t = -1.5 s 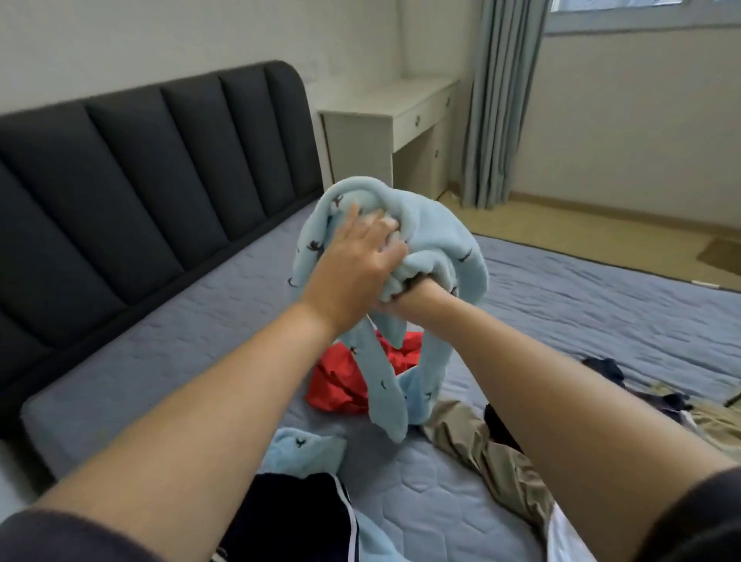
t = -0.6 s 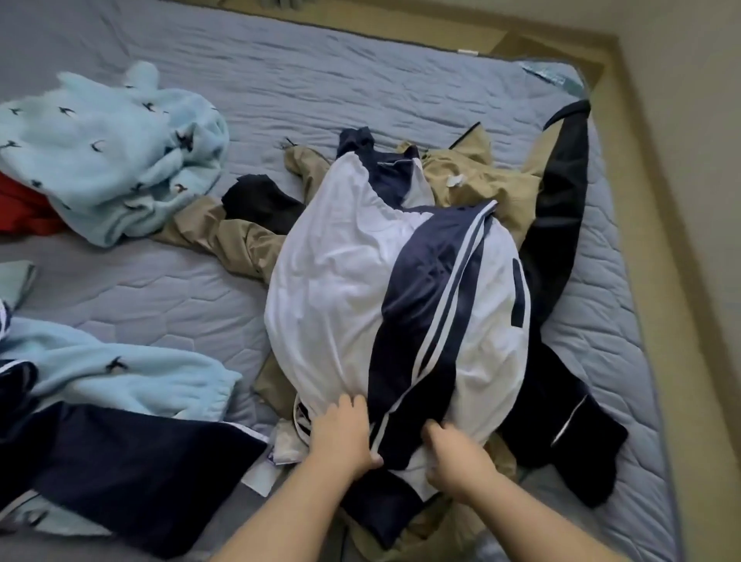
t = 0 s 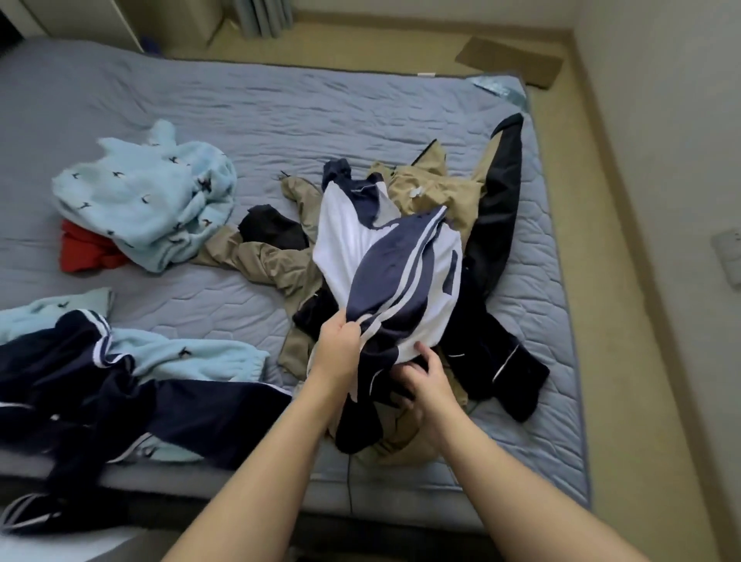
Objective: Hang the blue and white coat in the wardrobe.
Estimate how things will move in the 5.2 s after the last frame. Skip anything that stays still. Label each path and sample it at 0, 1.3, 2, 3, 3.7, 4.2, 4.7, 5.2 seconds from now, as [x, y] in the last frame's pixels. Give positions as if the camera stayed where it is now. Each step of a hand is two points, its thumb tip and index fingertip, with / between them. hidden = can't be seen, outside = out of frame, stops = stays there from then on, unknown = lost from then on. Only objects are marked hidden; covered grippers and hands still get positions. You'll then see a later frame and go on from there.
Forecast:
navy and white zip jacket: [384, 295] outside [566, 186] hidden hidden hidden hidden hidden

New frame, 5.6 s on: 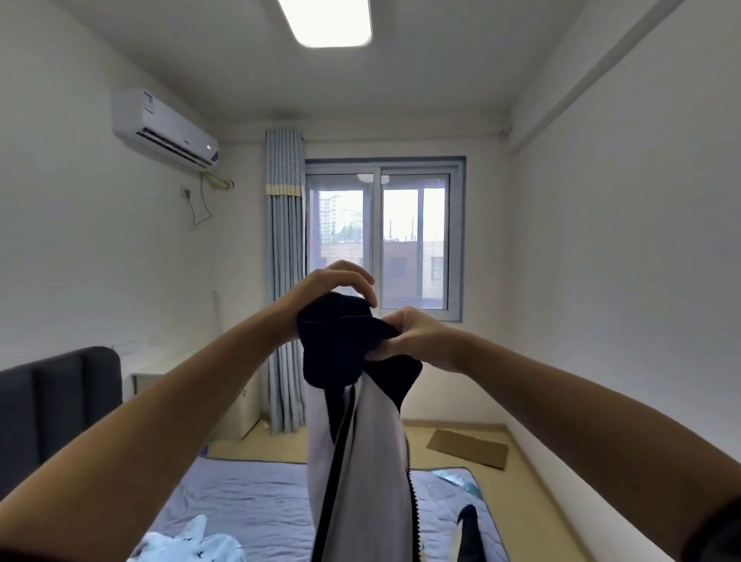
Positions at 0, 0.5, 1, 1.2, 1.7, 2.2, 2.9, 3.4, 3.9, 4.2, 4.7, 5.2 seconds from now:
navy and white zip jacket: [361, 440] [379, 552] outside outside outside outside outside outside outside outside outside outside
left hand: [365, 316]/[378, 302] [343, 382]/[358, 382] [346, 438]/[365, 443] [349, 446]/[351, 457] [375, 528]/[385, 470] [358, 509]/[341, 526] [364, 513]/[355, 488] outside outside outside outside outside
right hand: [364, 353]/[356, 350] [369, 407]/[379, 394] [386, 484]/[398, 485] [400, 505]/[409, 502] [385, 511]/[380, 507] [446, 515]/[439, 514] [407, 511]/[419, 493] outside outside outside outside outside

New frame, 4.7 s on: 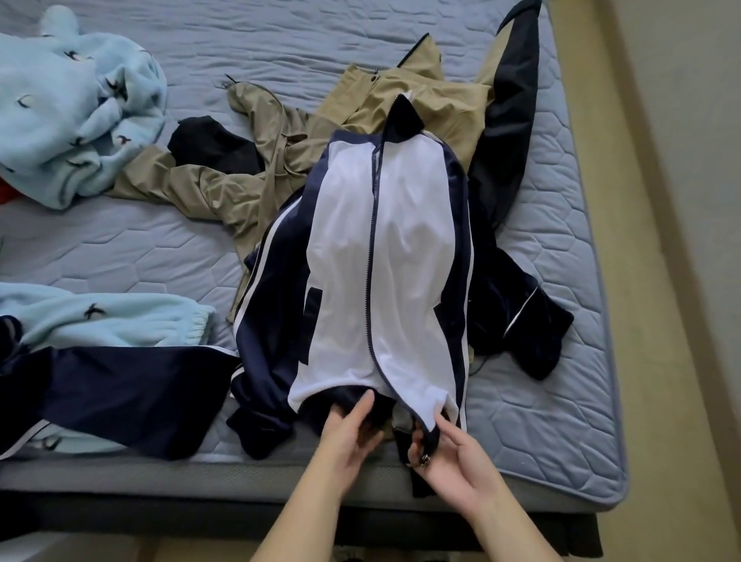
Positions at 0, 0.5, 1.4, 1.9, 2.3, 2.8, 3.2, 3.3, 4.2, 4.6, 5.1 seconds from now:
left hand: [369, 393]/[365, 389] [383, 396]/[386, 401] [386, 403]/[380, 413] [389, 402]/[385, 414] [403, 418]/[399, 421] [391, 411]/[385, 459] [390, 425]/[346, 472] [392, 442]/[351, 489] [330, 355]/[336, 370] [362, 299]/[359, 311] [360, 280]/[354, 290]
right hand: [428, 413]/[419, 408] [421, 413]/[427, 397] [417, 428]/[428, 421] [412, 430]/[419, 425] [427, 415]/[436, 416] [416, 423]/[411, 436] [402, 444]/[404, 461] [412, 429]/[416, 432] [425, 276]/[434, 279] [431, 229]/[440, 227] [441, 210]/[450, 206]

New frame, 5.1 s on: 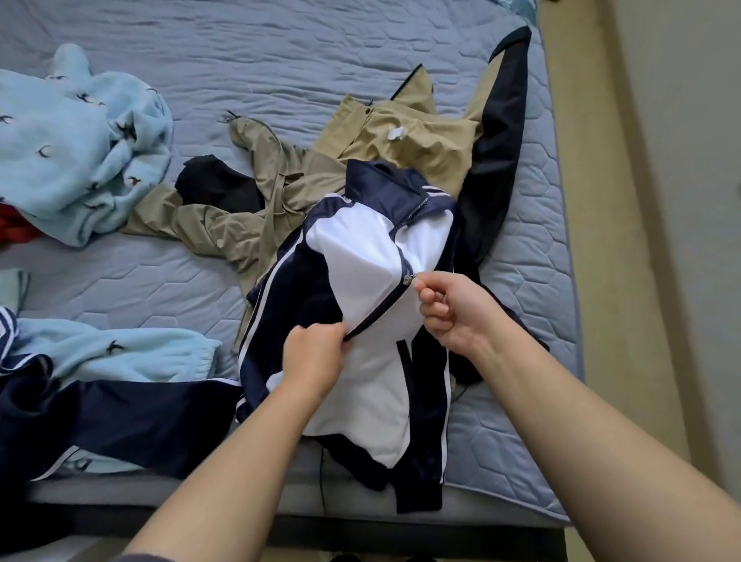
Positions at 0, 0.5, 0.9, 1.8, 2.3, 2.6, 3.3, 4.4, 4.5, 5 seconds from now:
navy and white zip jacket: [361, 324] [370, 338] [393, 341] [363, 354] [253, 514] hidden hidden hidden hidden hidden
left hand: [346, 331]/[342, 339] [328, 361]/[324, 360] [410, 283]/[388, 260] [344, 289]/[362, 312] outside/[2, 375] unknown
right hand: [414, 281]/[420, 284] [411, 301]/[414, 313] [412, 329]/[412, 345] [379, 310]/[388, 314] [483, 267]/[410, 262] unknown

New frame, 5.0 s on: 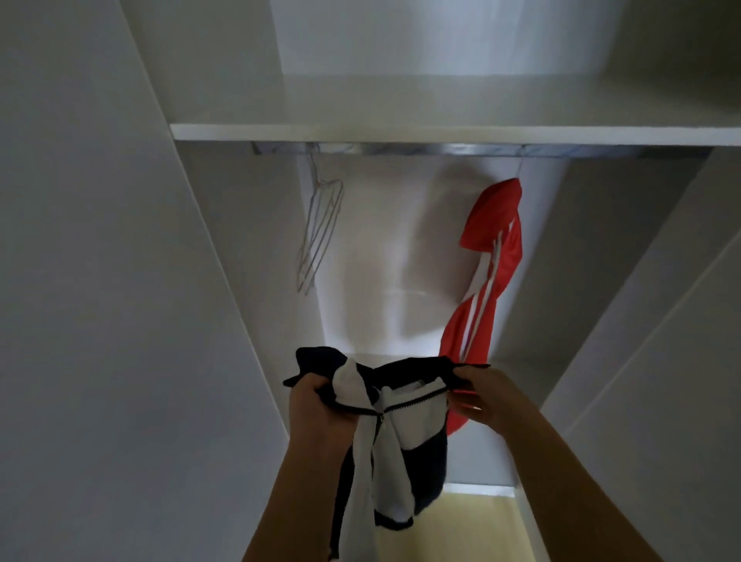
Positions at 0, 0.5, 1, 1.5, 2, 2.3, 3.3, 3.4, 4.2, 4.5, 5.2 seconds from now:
navy and white zip jacket: [388, 440] [308, 356] [298, 356] [286, 356] [284, 364] [280, 364] [331, 367] [337, 368] [367, 388] [368, 398] [375, 387]
white wire hanger: hidden hidden [306, 214] [306, 214] [304, 217] [297, 215] [402, 225] [412, 242] [458, 351] [430, 293] [403, 343]
left hand: [343, 386]/[340, 374] [281, 306]/[290, 292] [266, 301]/[277, 290] [254, 308]/[266, 295] [250, 313]/[266, 302] [245, 314]/[258, 303] unknown
right hand: [455, 378]/[450, 379] [319, 262]/[321, 267] [282, 255]/[284, 258] [272, 247]/[270, 249] [288, 245]/[301, 244] [268, 237]/[268, 235] [414, 247]/[404, 242] [421, 272]/[421, 276] [490, 322]/[474, 335] [475, 315]/[464, 310] [452, 370]/[447, 375]

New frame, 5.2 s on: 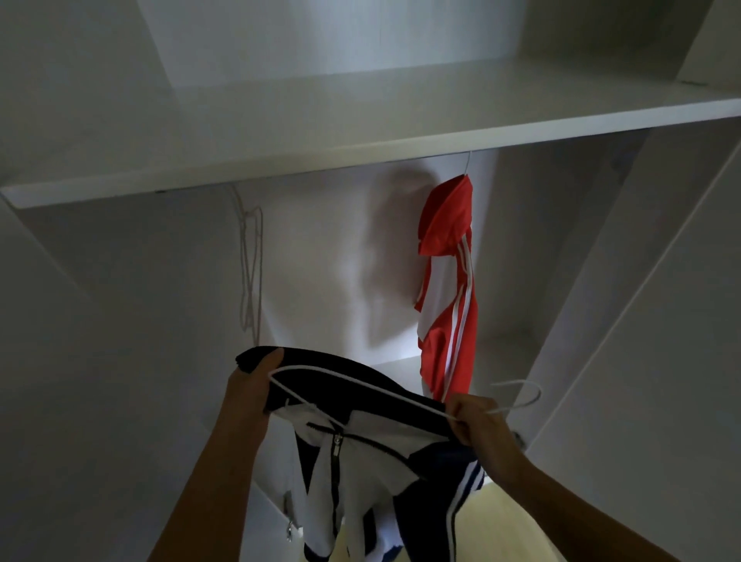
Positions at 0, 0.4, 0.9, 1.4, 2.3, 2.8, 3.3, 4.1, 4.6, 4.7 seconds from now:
navy and white zip jacket: [376, 458] [386, 457] [392, 448] [416, 469] [406, 366] [413, 310] [417, 300] [432, 290] [475, 283] [483, 285]
white wire hanger: [399, 400] [410, 404] [417, 402] [425, 382] [404, 262] [403, 217] [407, 217] [414, 201] [447, 196] [459, 194]
red and white jacket on a hanger: [447, 295] [447, 295] [447, 295] [447, 295] [447, 295] [447, 295] [447, 295] [452, 200] [553, 246] [560, 244]
left hand: [278, 352]/[280, 355] [280, 341]/[280, 367] [317, 351]/[304, 381] [360, 342]/[339, 374] [388, 279]/[379, 280] [372, 230]/[373, 237] [374, 221]/[376, 228] [399, 208]/[391, 214] [432, 198]/[425, 206] [445, 195]/[439, 202]
right hand: [456, 410]/[457, 424] [471, 406]/[462, 422] [466, 397]/[465, 425] [425, 376]/[428, 395] [401, 266]/[405, 289] [398, 211]/[402, 230] [402, 213]/[404, 229] [463, 210]/[468, 213] [530, 202]/[535, 199] [529, 178]/[536, 167]

